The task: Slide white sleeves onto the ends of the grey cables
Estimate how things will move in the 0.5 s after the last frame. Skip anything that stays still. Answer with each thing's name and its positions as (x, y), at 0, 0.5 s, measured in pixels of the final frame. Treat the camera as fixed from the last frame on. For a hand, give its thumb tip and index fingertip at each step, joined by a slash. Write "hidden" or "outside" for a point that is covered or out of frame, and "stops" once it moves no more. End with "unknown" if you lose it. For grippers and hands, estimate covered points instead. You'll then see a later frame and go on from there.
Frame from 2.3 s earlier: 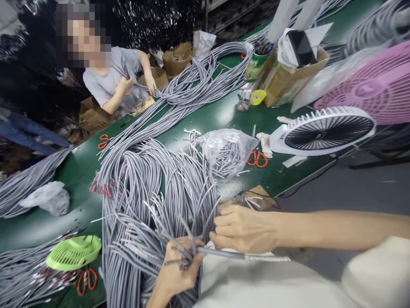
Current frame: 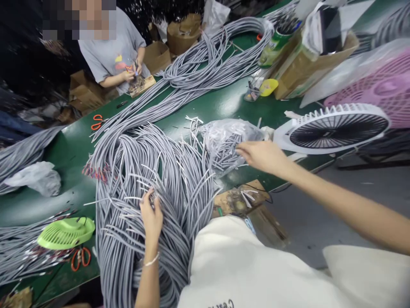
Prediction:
left hand: (154, 199)/(152, 192) (182, 216)/(173, 202)
right hand: (245, 148)/(247, 147) (183, 161)/(179, 161)

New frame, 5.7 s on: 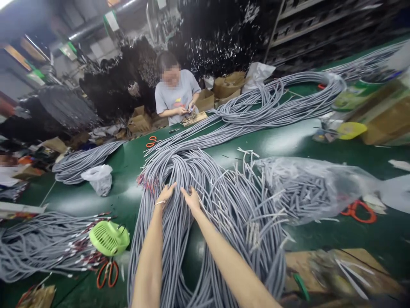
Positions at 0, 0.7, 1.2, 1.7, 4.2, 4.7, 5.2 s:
large bundle of grey cables: (202, 218) (195, 215) (194, 219) (199, 241) outside outside outside
left hand: (175, 182)/(175, 184) (146, 189)/(153, 193) (165, 208)/(162, 196) (150, 257)/(156, 267) outside unknown
right hand: (180, 188)/(186, 186) (192, 172)/(192, 174) unknown

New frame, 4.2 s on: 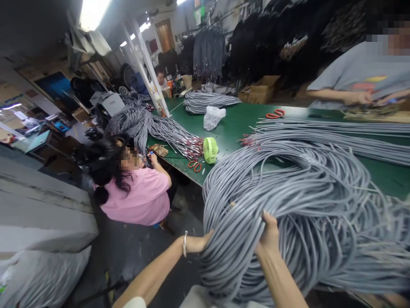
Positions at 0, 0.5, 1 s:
large bundle of grey cables: (282, 205) (271, 221) (273, 231)
left hand: (219, 238)/(221, 250) (247, 258)/(253, 265) (216, 257)/(231, 246)
right hand: (256, 211)/(239, 204) (267, 166)/(249, 164) (240, 275)/(235, 277)

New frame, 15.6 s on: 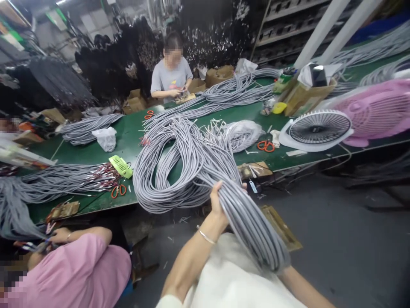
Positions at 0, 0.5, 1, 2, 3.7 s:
large bundle of grey cables: (199, 175) (190, 181) (186, 183) (191, 174) (186, 170)
left hand: (219, 181)/(235, 183) (172, 157)/(202, 158) (165, 186)/(167, 201) (197, 178)/(185, 166) (186, 149)/(193, 153)

